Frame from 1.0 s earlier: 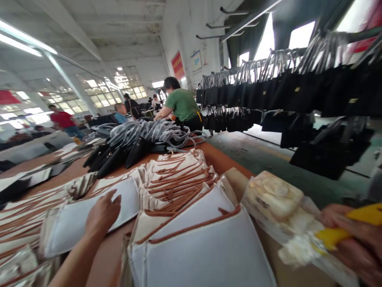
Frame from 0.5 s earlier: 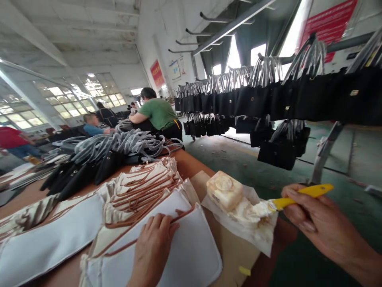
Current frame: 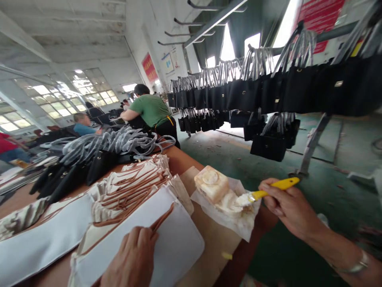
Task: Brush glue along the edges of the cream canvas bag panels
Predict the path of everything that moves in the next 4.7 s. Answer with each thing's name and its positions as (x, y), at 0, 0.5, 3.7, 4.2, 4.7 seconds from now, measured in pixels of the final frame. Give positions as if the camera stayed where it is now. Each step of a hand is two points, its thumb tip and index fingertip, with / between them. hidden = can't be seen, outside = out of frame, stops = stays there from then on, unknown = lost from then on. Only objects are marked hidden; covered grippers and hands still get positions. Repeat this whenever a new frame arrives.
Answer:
yellow-handled glue brush: (266, 192) (249, 194) (249, 229) (282, 199) (285, 206)
canvas bag panel with brown trim: (159, 246) (160, 244) hidden hidden outside
right hand: (263, 186)/(262, 192) (242, 199)/(240, 201) (244, 219)/(246, 220) (286, 186)/(291, 197) (288, 193)/(289, 200)

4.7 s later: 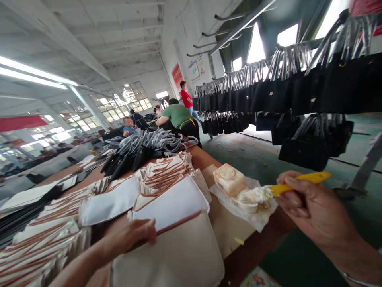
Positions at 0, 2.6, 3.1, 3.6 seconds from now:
yellow-handled glue brush: (282, 188) hidden hidden (231, 205)
canvas bag panel with brown trim: (170, 257) (184, 271) (83, 211) (110, 201)
left hand: (157, 219)/(152, 242) (173, 269)/(168, 272) (92, 176)/(89, 182) (175, 187)/(176, 185)

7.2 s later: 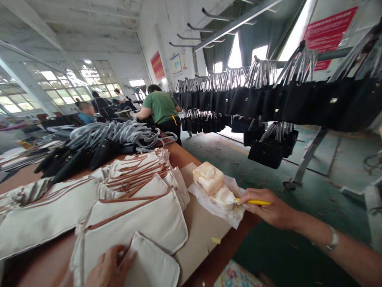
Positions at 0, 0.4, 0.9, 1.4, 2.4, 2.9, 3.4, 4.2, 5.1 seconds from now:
yellow-handled glue brush: (249, 202) (257, 195) (203, 222) (213, 214) (213, 215) hidden hidden (216, 197) (221, 205)
canvas bag panel with brown trim: hidden outside outside outside outside outside (45, 222) stops
canvas bag panel with brown trim: (134, 225) (134, 225) (134, 225) (134, 225) (134, 225) (134, 225) (140, 224) (170, 256) (178, 270)
right hand: (247, 205)/(242, 207) (255, 192)/(254, 194) (201, 216)/(202, 221) (208, 212)/(209, 216) (211, 201)/(211, 208) unknown

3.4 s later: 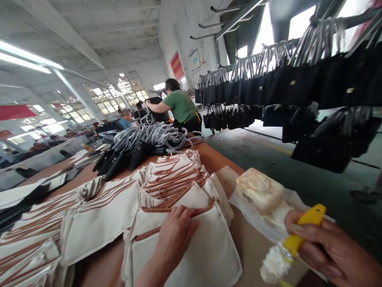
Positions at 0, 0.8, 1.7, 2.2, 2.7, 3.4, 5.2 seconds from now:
yellow-handled glue brush: hidden (308, 238) (326, 258) outside (309, 261) (234, 266) outside
canvas bag panel with brown trim: (188, 251) outside outside hidden hidden outside outside
left hand: (193, 219)/(193, 216) outside outside unknown

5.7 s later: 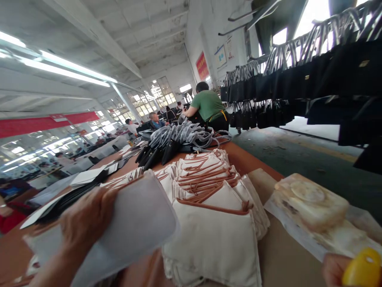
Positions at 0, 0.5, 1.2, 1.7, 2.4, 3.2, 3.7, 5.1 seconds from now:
yellow-handled glue brush: hidden hidden outside outside outside (333, 275) (366, 283) outside
canvas bag panel with brown trim: (119, 227) (141, 203) stops
canvas bag panel with brown trim: (212, 243) (213, 230) outside outside outside outside outside hidden
left hand: (118, 196)/(116, 201) (220, 203)/(217, 201) outside/(229, 275) (236, 251)/(232, 253) (255, 282)/(247, 272) outside outside unknown

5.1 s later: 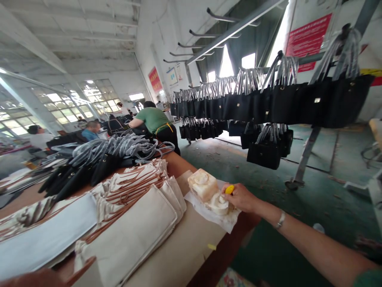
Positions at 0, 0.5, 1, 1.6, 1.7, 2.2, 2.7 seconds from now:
yellow-handled glue brush: (227, 191) (236, 211) (246, 193) (179, 221) (176, 229) (184, 229) (192, 230)
right hand: (225, 196)/(225, 199) (234, 214)/(230, 218) (243, 190)/(245, 194) (179, 213)/(182, 217) (176, 220)/(178, 224) (180, 226)/(182, 232) (184, 233)/(185, 240)

